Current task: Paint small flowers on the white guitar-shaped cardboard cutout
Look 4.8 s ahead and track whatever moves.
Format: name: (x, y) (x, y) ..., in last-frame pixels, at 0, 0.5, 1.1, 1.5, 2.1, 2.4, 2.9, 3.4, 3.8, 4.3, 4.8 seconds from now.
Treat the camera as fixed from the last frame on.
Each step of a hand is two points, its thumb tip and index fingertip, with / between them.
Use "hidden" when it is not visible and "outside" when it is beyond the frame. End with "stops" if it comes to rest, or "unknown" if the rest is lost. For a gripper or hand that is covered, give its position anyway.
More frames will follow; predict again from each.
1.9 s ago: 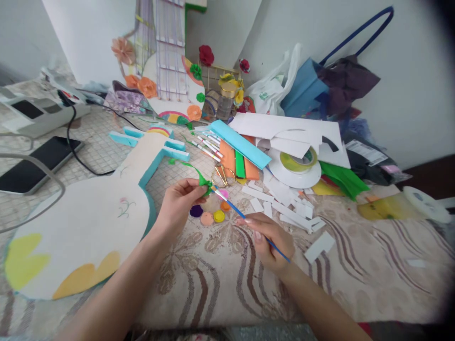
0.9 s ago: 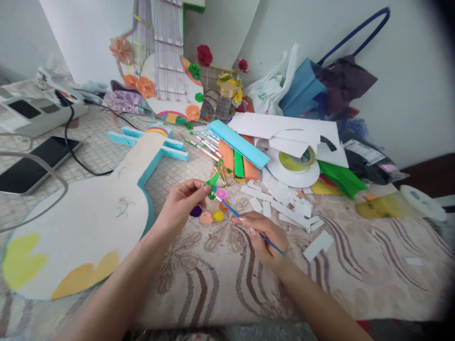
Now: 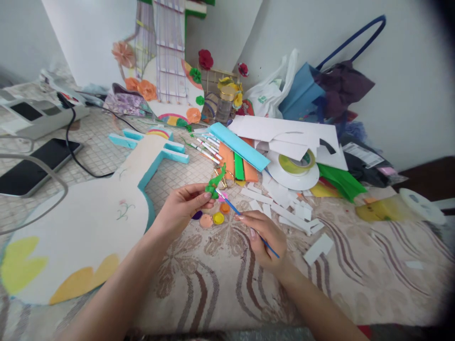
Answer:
green paper leaf sprig: (215, 182) (216, 187) (220, 183) (216, 182) (198, 173) (200, 179) (189, 177) (186, 175) (184, 174) (184, 176) (187, 178)
blue paintbrush: (246, 223) (244, 229) (248, 210) (251, 211) (256, 204) (250, 207) (244, 211) (243, 226) (251, 211) (235, 192) (232, 189)
left hand: (213, 195)/(213, 190) (210, 189)/(205, 196) (218, 198)/(217, 194) (212, 195)/(210, 189) (197, 183)/(192, 179) (200, 192)/(196, 188) (190, 189)/(185, 185) (189, 186)/(182, 184) (187, 185)/(179, 184) (189, 187)/(179, 186) (191, 189)/(182, 188)
right hand: (251, 233)/(239, 220) (251, 240)/(238, 227) (259, 211)/(250, 211) (263, 213)/(255, 212) (259, 212)/(249, 205) (252, 226)/(244, 205) (259, 226)/(255, 212) (258, 241)/(253, 240) (263, 226)/(256, 226) (238, 202)/(240, 211) (229, 199)/(232, 205)

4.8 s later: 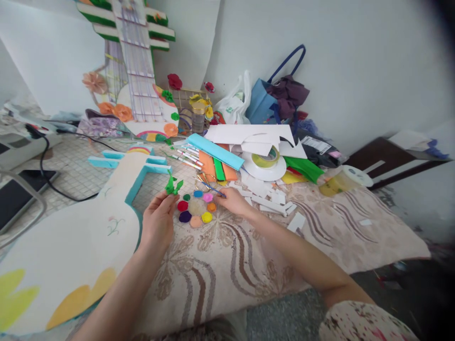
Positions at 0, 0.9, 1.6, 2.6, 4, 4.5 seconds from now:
green paper leaf sprig: (172, 185) (193, 187) (190, 192) (191, 194) (261, 191) (245, 196)
blue paintbrush: (215, 189) (235, 192) (238, 195) (235, 197) (311, 198) (329, 191)
round palette of colorful paint pots: (198, 208) (198, 208) (198, 208) (215, 212) (286, 204) (306, 193)
left hand: (176, 194)/(169, 195) (198, 196)/(190, 197) (193, 201)/(187, 200) (191, 203)/(187, 202) (266, 198)/(263, 195) (248, 203)/(247, 201)
right hand: (214, 199)/(218, 204) (231, 201)/(238, 207) (237, 202)/(240, 208) (231, 205)/(234, 208) (302, 207)/(300, 209) (320, 197)/(318, 199)

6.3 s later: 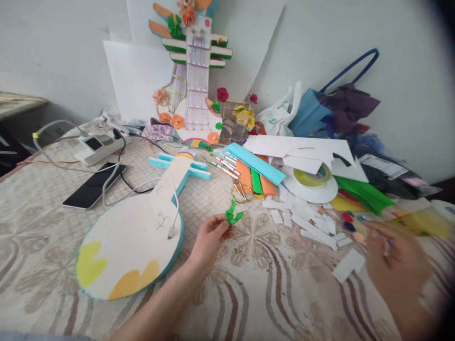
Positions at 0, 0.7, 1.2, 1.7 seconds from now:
green paper leaf sprig: (232, 214) (219, 221) (201, 223) (201, 223)
left hand: (234, 221)/(229, 221) (215, 239)/(220, 236) (171, 219)/(171, 219) (143, 208)/(142, 214)
right hand: (358, 230)/(352, 224) (261, 227)/(251, 224) (232, 225)/(221, 224) (227, 220)/(219, 222)

